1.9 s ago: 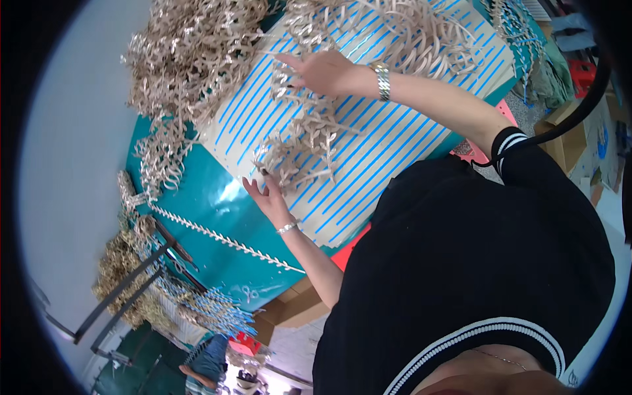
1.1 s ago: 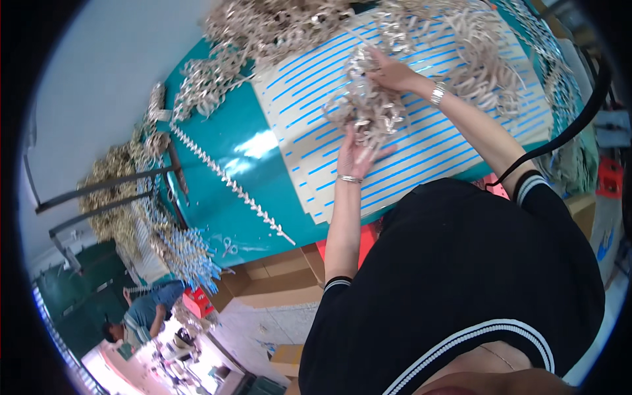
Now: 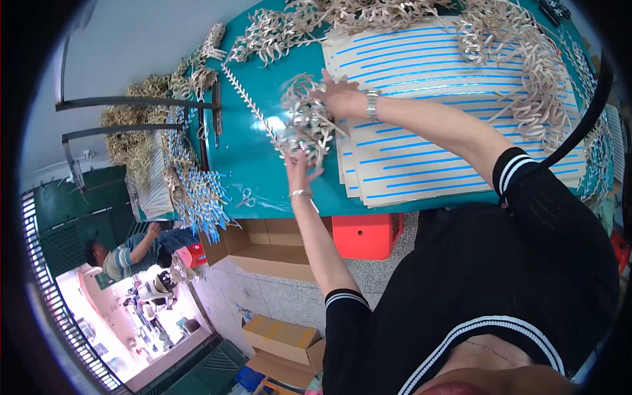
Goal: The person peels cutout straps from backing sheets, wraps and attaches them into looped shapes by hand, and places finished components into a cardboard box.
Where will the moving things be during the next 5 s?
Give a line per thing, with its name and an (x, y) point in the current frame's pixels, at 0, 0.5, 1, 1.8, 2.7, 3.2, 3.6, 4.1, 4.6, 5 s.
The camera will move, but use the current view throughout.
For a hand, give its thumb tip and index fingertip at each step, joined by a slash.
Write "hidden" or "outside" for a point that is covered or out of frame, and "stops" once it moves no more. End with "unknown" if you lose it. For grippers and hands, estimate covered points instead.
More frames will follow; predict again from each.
long straight leaf-pattern strap: (263, 120) (271, 133) (228, 135) (554, 174) (515, 159) (488, 174) (493, 172) (540, 189) (533, 181) (500, 152)
pile of curled plain beige straps: (533, 84) (533, 84) (533, 84) (533, 84) (533, 84) (533, 84) (533, 84) (533, 84) (533, 84) (540, 96)
blue backing strip: hidden hidden hidden hidden hidden hidden (478, 170) (520, 179) (513, 173) (486, 149)
left hand: (295, 149)/(295, 143) (302, 179)/(286, 179) (211, 206)/(211, 192) (516, 150)/(523, 140) (426, 126)/(425, 115) (409, 126)/(410, 116) (388, 129)/(391, 127) (406, 148)/(408, 144) (403, 167)/(409, 165) (357, 181)/(360, 176)
right hand: (324, 115)/(313, 99) (424, 132)/(413, 117) (452, 142)/(446, 127) (547, 183)/(540, 175) (560, 195)/(564, 192) (552, 225)/(548, 211) (553, 211)/(548, 203) (580, 206)/(578, 203) (568, 181)/(566, 178) (531, 112)/(532, 114)

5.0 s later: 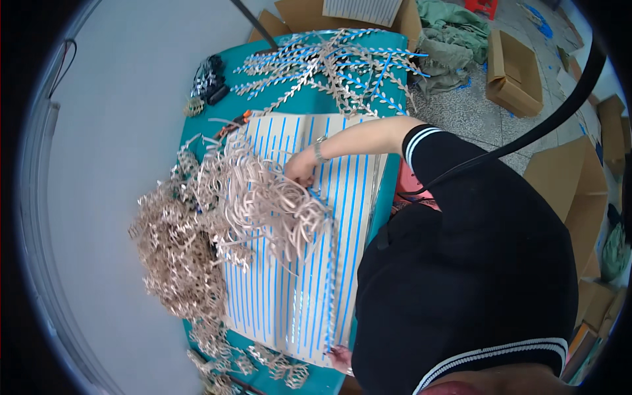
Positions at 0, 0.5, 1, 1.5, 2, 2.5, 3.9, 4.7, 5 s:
long straight leaf-pattern strap: (333, 247) (362, 241) (363, 169) (354, 150) (354, 148) (332, 187) (330, 196) (327, 186) (316, 153)
pile of curled plain beige straps: (275, 205) (272, 196) (272, 196) (257, 205) (230, 216) (250, 264) stops
blue backing strip: (333, 247) (362, 241) (363, 169) (354, 150) (354, 148) (332, 187) (330, 196) (327, 186) (316, 153)
left hand: (325, 352)/(324, 346) (332, 335)/(330, 332) (347, 268)/(346, 261) (349, 255)/(348, 247) (342, 254)/(344, 246) (332, 262)/(340, 256) (330, 258)/(335, 249) (327, 251)/(334, 244) (323, 255)/(327, 254)
right hand: (304, 187)/(306, 183) (365, 139)/(370, 136) (335, 58)/(337, 56) (306, 219)/(285, 183) (237, 260)/(228, 239) (324, 246)/(321, 244) (334, 252)/(332, 251) (332, 247)/(329, 246) (332, 263)/(334, 260)

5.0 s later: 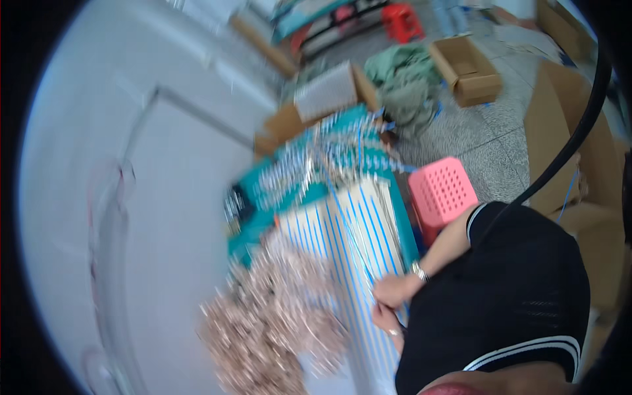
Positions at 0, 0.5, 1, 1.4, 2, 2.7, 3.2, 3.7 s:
long straight leaf-pattern strap: (342, 217) (344, 208) (348, 223) (338, 232) (377, 264) (371, 267) (374, 284) (382, 282)
blue backing strip: (342, 217) (352, 211) (376, 236) (356, 208) (368, 186) (342, 193) (342, 195) (357, 212)
left hand: (379, 300)/(383, 298) (372, 289)/(376, 283) (360, 299)/(366, 295) (351, 321)/(358, 320) (380, 369)/(386, 365) (383, 369)/(378, 366) (372, 236)/(351, 232) (373, 226)/(363, 225)
right hand: (388, 301)/(389, 298) (377, 280)/(380, 272) (397, 223)/(402, 220) (392, 158)/(392, 153) (386, 77)/(387, 74) (357, 212)/(348, 215) (351, 218)/(349, 217) (355, 208)/(351, 209)

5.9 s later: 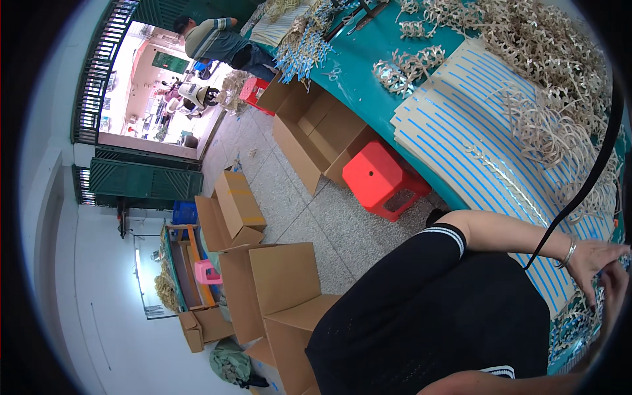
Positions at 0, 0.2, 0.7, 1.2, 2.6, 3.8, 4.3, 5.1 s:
pile of curled plain beige straps: (553, 138) (553, 138) (553, 138) (553, 138) (553, 138) (553, 138) (553, 138) (557, 153)
blue backing strip: hidden (596, 267) (595, 263) (497, 185) (413, 334) hidden hidden hidden
single coiled beige strap: hidden hidden hidden hidden hidden (511, 110) (482, 108) (433, 98)
left hand: (593, 287)/(608, 271) (590, 285)/(601, 275) (582, 229)/(572, 243) (507, 215)/(497, 217) (414, 259)/(416, 261) (510, 90)/(514, 95) (477, 101)/(480, 96) (430, 78)/(428, 85)

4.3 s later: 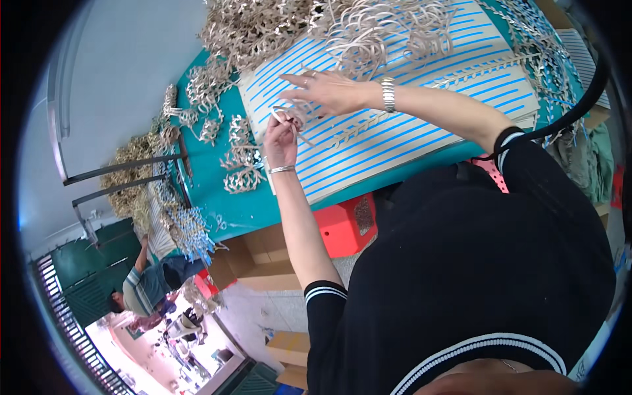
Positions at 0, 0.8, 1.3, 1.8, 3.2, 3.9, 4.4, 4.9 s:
pile of curled plain beige straps: (380, 30) (365, 43) (346, 93) stops
single coiled beige strap: (294, 118) (273, 158) (268, 210) (355, 234) (350, 292) (367, 288) (372, 297) (360, 287)
left hand: (285, 121)/(282, 115) (252, 152)/(258, 157) (228, 190)/(244, 202) (313, 216)/(317, 216) (331, 294)/(330, 295) (351, 297)/(354, 297) (355, 298)/(358, 298) (345, 290)/(345, 287)
right hand: (315, 104)/(285, 92) outside (322, 66)/(316, 63) (329, 216)/(325, 210) (332, 299)/(329, 296) (353, 292)/(350, 290) (358, 295)/(358, 293) (348, 288)/(345, 288)

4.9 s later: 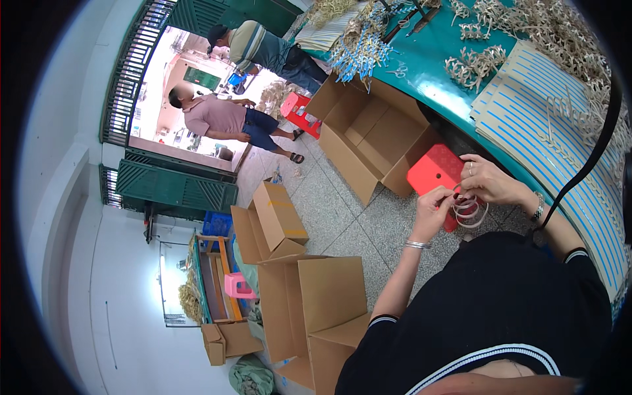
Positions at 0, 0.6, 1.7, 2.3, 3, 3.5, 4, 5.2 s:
single coiled beige strap: (469, 209) (479, 211) (512, 131) (531, 104) (544, 126) (548, 130) stops
left hand: (454, 198)/(455, 197) (464, 196)/(468, 198) (488, 108)/(492, 110) (505, 85)/(510, 90) (529, 105)/(531, 113) (536, 104)/(539, 113) stops
right hand: (468, 196)/(467, 193) (483, 201)/(483, 196) (547, 154)/(549, 149) (559, 144)/(562, 137) (552, 114)/(550, 119) (551, 114)/(555, 113) (548, 116)/(549, 112) (549, 116)/(550, 122)

